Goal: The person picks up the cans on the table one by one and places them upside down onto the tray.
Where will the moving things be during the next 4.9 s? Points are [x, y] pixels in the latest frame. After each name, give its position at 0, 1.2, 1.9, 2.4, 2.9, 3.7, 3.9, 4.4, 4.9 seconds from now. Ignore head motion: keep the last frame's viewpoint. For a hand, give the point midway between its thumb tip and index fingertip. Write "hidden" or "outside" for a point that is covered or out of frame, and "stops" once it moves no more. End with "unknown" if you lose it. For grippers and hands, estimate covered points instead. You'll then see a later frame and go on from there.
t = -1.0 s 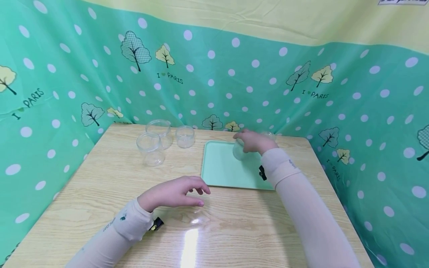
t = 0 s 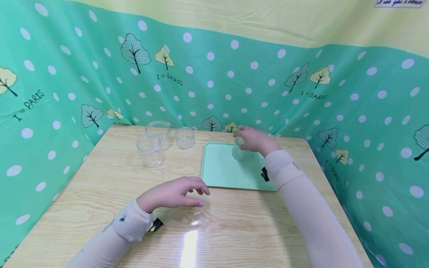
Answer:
left hand: [204, 202] [204, 200] [204, 198] [204, 197] [204, 197] [203, 197] [204, 197] [206, 196] [202, 193]
right hand: [234, 142] [224, 150] [231, 154] [233, 162] [239, 161] [238, 166] [240, 166] stops

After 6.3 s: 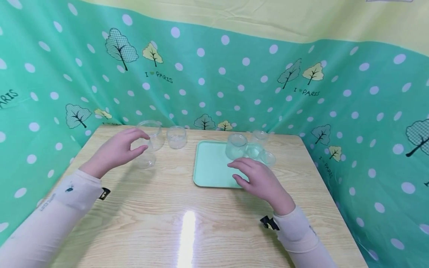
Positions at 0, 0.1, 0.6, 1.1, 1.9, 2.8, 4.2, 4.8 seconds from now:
tall clear plastic can: [143, 151] [143, 151] [143, 151] [143, 151] [143, 152] [150, 152] [176, 155] [181, 152]
left hand: [144, 144] [142, 144] [143, 145] [144, 147] [144, 149] [146, 148] [167, 157] [169, 155]

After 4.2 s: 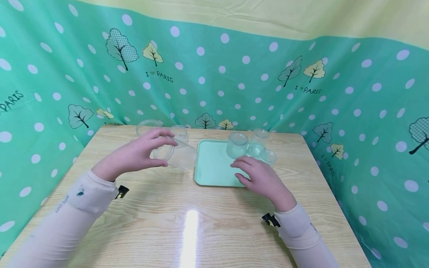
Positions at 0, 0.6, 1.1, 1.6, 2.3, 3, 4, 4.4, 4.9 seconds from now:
tall clear plastic can: [176, 154] [181, 151] [184, 148] [190, 154] [196, 158] [203, 163] [207, 166] stops
left hand: [167, 156] [169, 155] [168, 152] [171, 159] [177, 163] [183, 167] [187, 171] stops
right hand: [231, 172] [231, 172] [231, 172] [231, 171] [230, 166] [231, 163] [227, 163] [226, 165] [226, 167]

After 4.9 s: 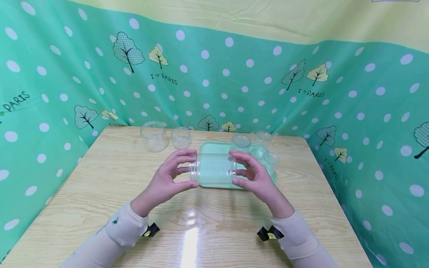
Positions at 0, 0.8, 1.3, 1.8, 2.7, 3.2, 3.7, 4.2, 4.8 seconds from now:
tall clear plastic can: [213, 169] [213, 169] [214, 169] [213, 169] [213, 170] [213, 170] [214, 169] [215, 168] [221, 162]

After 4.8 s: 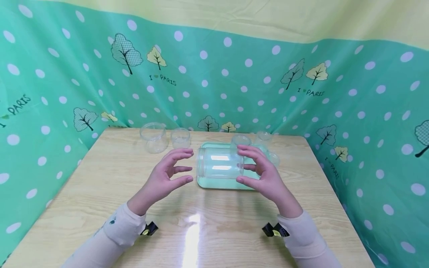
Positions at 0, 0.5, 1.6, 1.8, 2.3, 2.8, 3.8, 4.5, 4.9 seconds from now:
tall clear plastic can: [221, 163] [223, 159] [232, 157] [232, 157] [233, 158] [236, 161] [242, 163] stops
left hand: [189, 168] [190, 169] [199, 186] [200, 190] [201, 196] [201, 204] [200, 207] stops
right hand: [236, 166] [239, 162] [237, 156] [235, 155] [232, 155] [234, 156] [236, 159] [237, 162] [237, 163]

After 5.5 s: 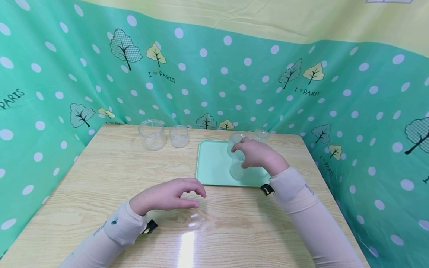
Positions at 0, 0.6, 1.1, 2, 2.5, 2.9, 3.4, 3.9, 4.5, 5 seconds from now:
right hand: [236, 160] [236, 158] [236, 155] [231, 153] [229, 159] [229, 160] [228, 167] unknown

